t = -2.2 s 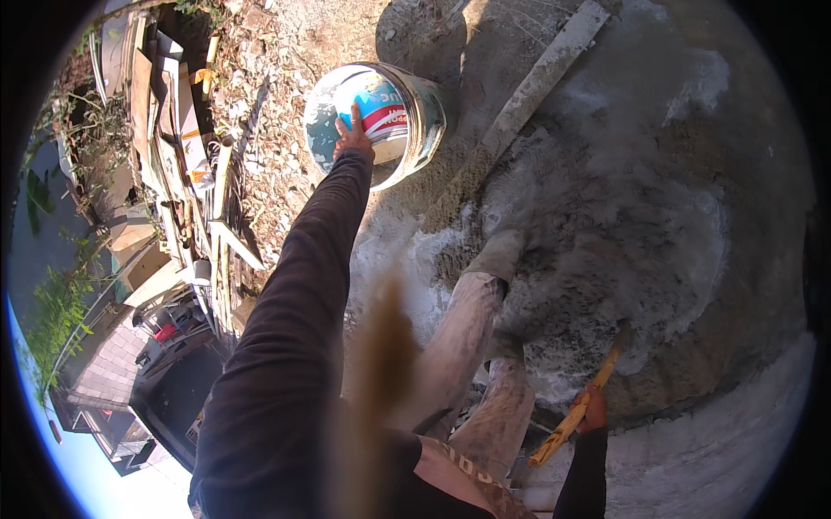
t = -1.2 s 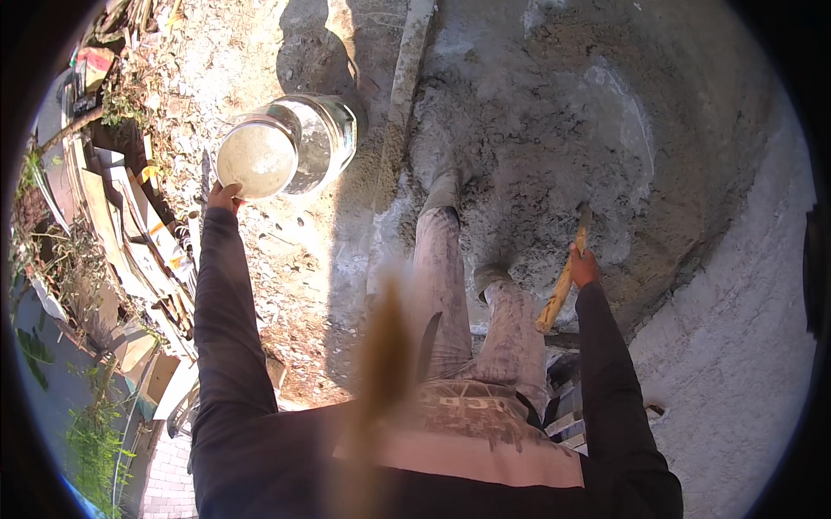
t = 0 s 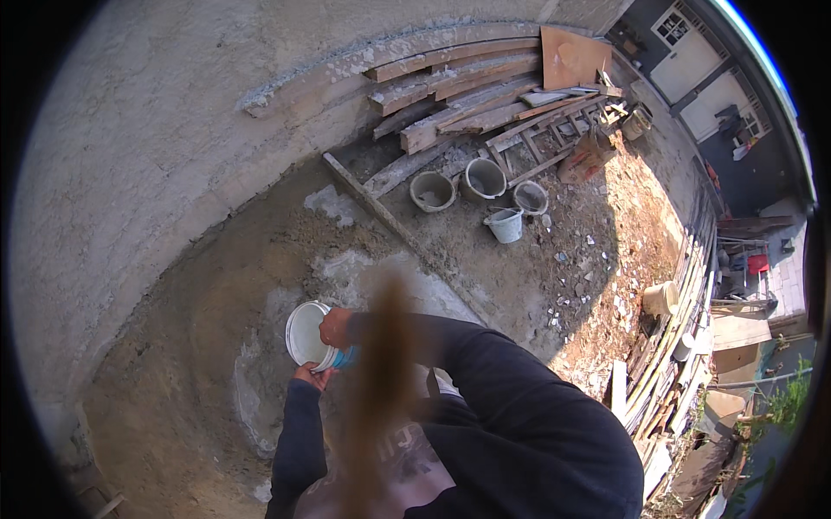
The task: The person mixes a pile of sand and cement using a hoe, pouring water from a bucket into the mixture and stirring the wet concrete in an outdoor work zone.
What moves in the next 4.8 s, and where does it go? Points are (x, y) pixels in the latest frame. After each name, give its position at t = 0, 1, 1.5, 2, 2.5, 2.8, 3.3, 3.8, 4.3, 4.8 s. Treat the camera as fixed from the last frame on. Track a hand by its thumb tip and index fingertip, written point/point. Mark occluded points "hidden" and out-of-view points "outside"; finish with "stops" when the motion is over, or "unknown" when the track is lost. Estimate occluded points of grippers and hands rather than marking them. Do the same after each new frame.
small blue and white plastic pail: (318, 336) (386, 290) (362, 262) (295, 436) outside outside outside stops
hoe with a wooden handle: hidden hidden (345, 410) (345, 410) (354, 431) (334, 438) (360, 412) (333, 398) (270, 362) (260, 375)
left hand: (315, 362)/(326, 361) (344, 487)/(344, 484) (388, 491)/(390, 487) (343, 497)/(350, 488) outside outside (416, 447)/(409, 453) (433, 415)/(431, 421) (321, 387)/(322, 393) (315, 389)/(317, 394)
right hand: (344, 345)/(340, 340) (359, 310)/(349, 276) (330, 300)/(315, 274) (318, 449)/(299, 448) (335, 464)/(325, 458) (334, 367)/(334, 355) (353, 420)/(367, 416) (329, 411)/(335, 406) (258, 365)/(261, 359) (242, 377)/(243, 368)

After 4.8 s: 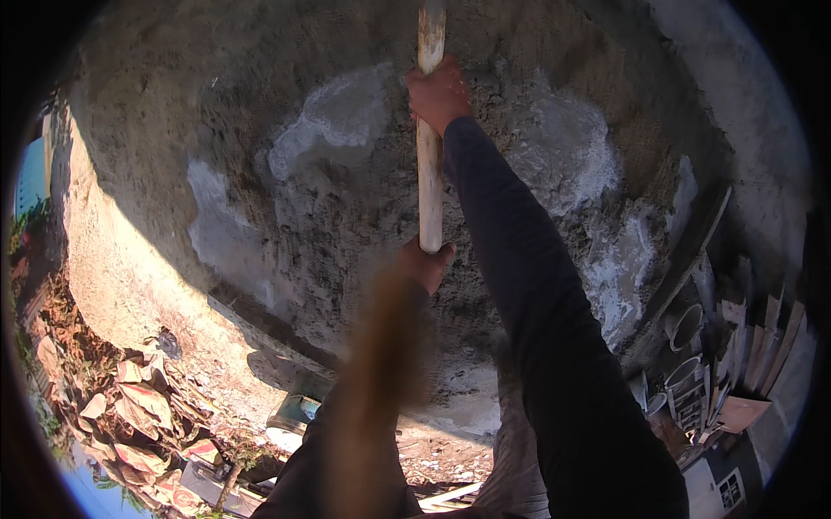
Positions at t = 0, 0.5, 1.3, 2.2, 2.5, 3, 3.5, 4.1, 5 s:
hoe with a wooden handle: (430, 117) (493, 268) (506, 296) (588, 248) (606, 206) (650, 249) (558, 272) (643, 249) (609, 286)
left hand: (449, 259)/(435, 258) (473, 424)/(457, 414) (462, 443)/(446, 433) (499, 395)/(485, 382) (563, 320)/(549, 318) (518, 367)/(507, 354) (468, 397)/(454, 384) (578, 332)/(564, 317) (535, 376)/(521, 361)
right hand: (411, 79)/(433, 73) (470, 308)/(483, 295) (484, 334)/(501, 318) (576, 299)/(580, 283) (591, 183)/(599, 185) (648, 273)/(651, 267) (546, 290)/(550, 290) (638, 225)/(637, 232) (609, 277)/(606, 284)

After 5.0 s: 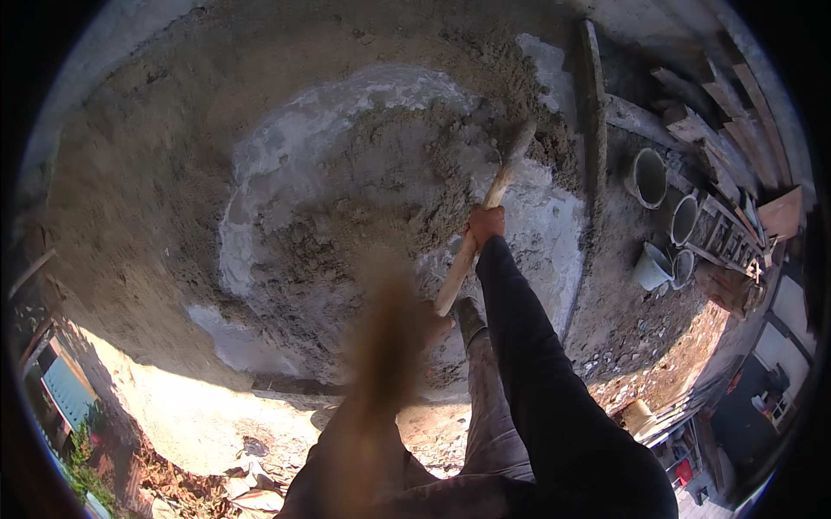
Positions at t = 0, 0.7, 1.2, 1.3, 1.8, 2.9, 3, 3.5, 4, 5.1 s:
hoe with a wooden handle: (487, 214) (580, 191) (400, 332) (385, 329) (360, 303) (257, 225) (279, 232) (317, 261) (293, 301) (343, 329)
left hand: (461, 326)/(449, 319) (517, 302)/(508, 290) (343, 448)/(333, 436) (355, 459)/(344, 449) (422, 413)/(416, 410) (343, 282)/(339, 281) (366, 303)/(363, 300) (410, 360)/(400, 352) (394, 362)/(392, 365) (446, 408)/(440, 402)
right hand: (489, 205)/(496, 211) (569, 184)/(573, 186) (378, 340)/(390, 336) (354, 358)/(368, 348) (356, 308)/(369, 292) (243, 230)/(252, 212) (272, 245)/(280, 228) (284, 311)/(294, 290) (290, 305)/(294, 288) (331, 349)/(335, 339)

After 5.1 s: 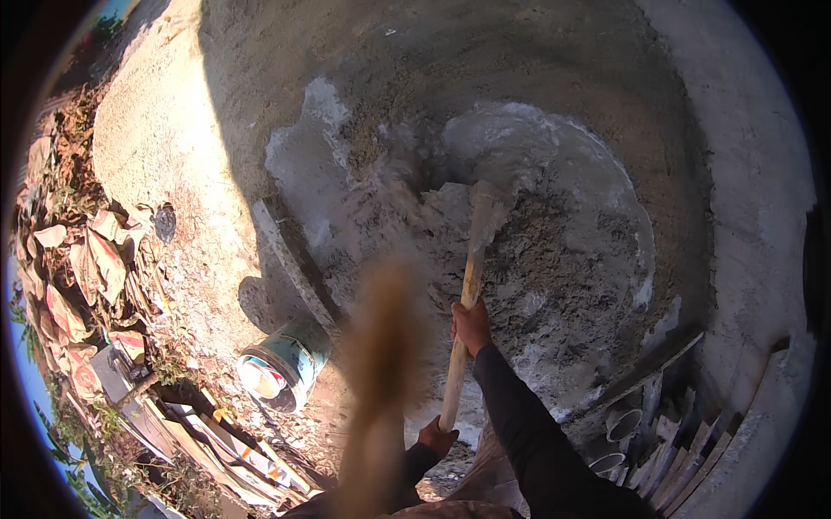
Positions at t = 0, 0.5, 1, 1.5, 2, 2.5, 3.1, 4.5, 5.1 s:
hoe with a wooden handle: (467, 298) (576, 162) (513, 301) (613, 270) (554, 295) (647, 279) (536, 356) (671, 319) (543, 386)
left hand: (457, 432)/(444, 419) (526, 276)/(517, 260) (469, 424)/(461, 415) (527, 383)/(517, 371) (490, 397)/(482, 391) (561, 367)/(556, 353) (443, 453)/(433, 437) (604, 362)/(600, 353) (407, 448)/(403, 428)
right hand: (452, 304)/(459, 299) (568, 142)/(572, 146) (507, 297)/(512, 295) (614, 283)/(616, 280) (542, 282)/(547, 283) (646, 283)/(648, 284) (546, 373)/(546, 376) (671, 308)/(669, 311) (557, 413)/(552, 414)

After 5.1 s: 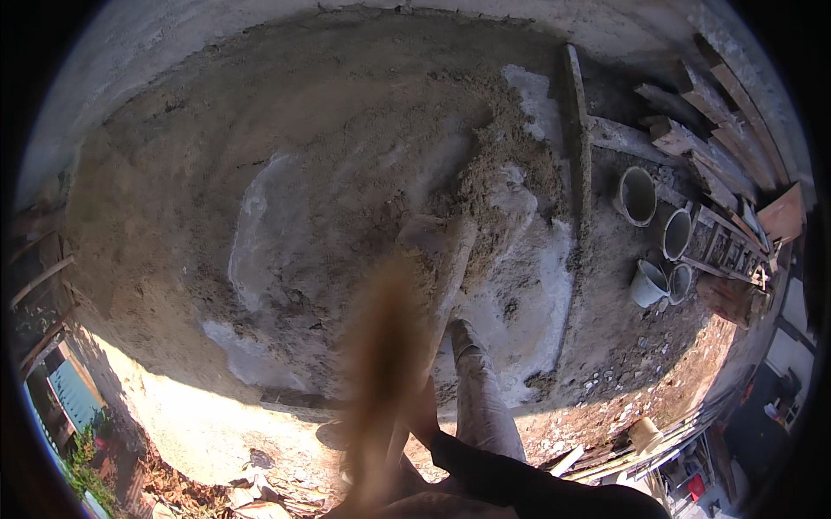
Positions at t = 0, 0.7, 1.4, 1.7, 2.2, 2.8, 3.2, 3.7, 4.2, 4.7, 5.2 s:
hoe with a wooden handle: (434, 331) (428, 260) (536, 156) (552, 193) (443, 309) (551, 181) (571, 269) (410, 397) (374, 376) (356, 454) (340, 308)
left hand: (401, 458)/(390, 447) (419, 372)/(409, 370) (529, 247)/(522, 243) (541, 286)/(538, 279) (380, 417)/(372, 405) (561, 277)/(551, 273) (556, 365)/(548, 360) (379, 479)/(380, 463) (408, 452)/(401, 432) (428, 499)/(420, 488) (351, 463)/(355, 462)
right hand: (406, 371)/(418, 368) (421, 263)/(435, 262) (528, 147)/(541, 148) (546, 185)/(559, 181) (430, 307)/(444, 309) (546, 175)/(557, 166) (544, 269)/(554, 264) (428, 355)/(437, 349) (378, 343)/(393, 326) (360, 421)/(367, 419) (316, 315)/(322, 316)

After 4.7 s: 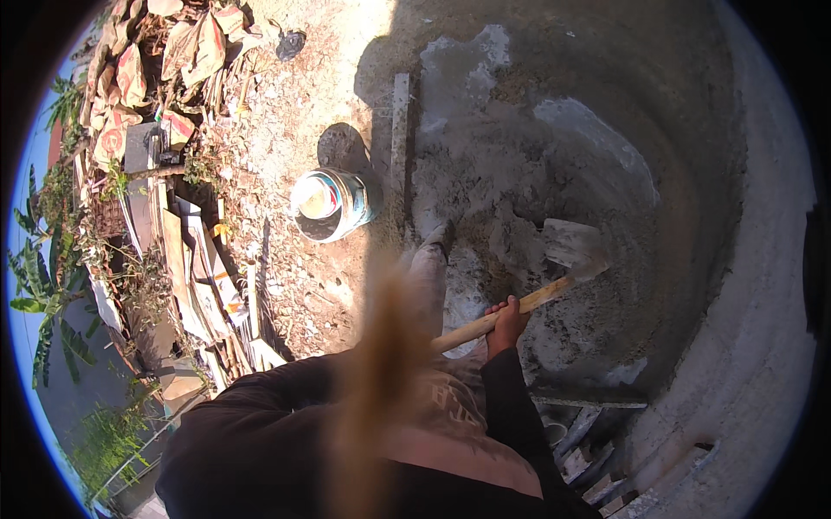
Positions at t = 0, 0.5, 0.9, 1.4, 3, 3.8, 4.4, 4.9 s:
small blue and white plastic pail: (316, 197) (316, 197) (323, 204) (329, 201) (463, 267) (498, 308) (574, 367) (610, 358)
hoe with a wooden handle: (513, 311) (582, 268) (618, 259) (627, 250) (560, 226) stops
left hand: (430, 358)/(431, 343) (377, 208)/(371, 208) (336, 217)/(335, 217) (343, 203)/(336, 190) (412, 265)/(438, 237) (470, 300)/(496, 282) (554, 338)/(577, 317) (594, 279)/(593, 267)
right hand: (519, 295)/(517, 299) (577, 238)/(578, 248) (599, 230)/(604, 237) (602, 235)/(606, 240) (449, 270)/(445, 266) (511, 308)/(504, 304) (572, 334)/(565, 334) (610, 350)/(623, 344)

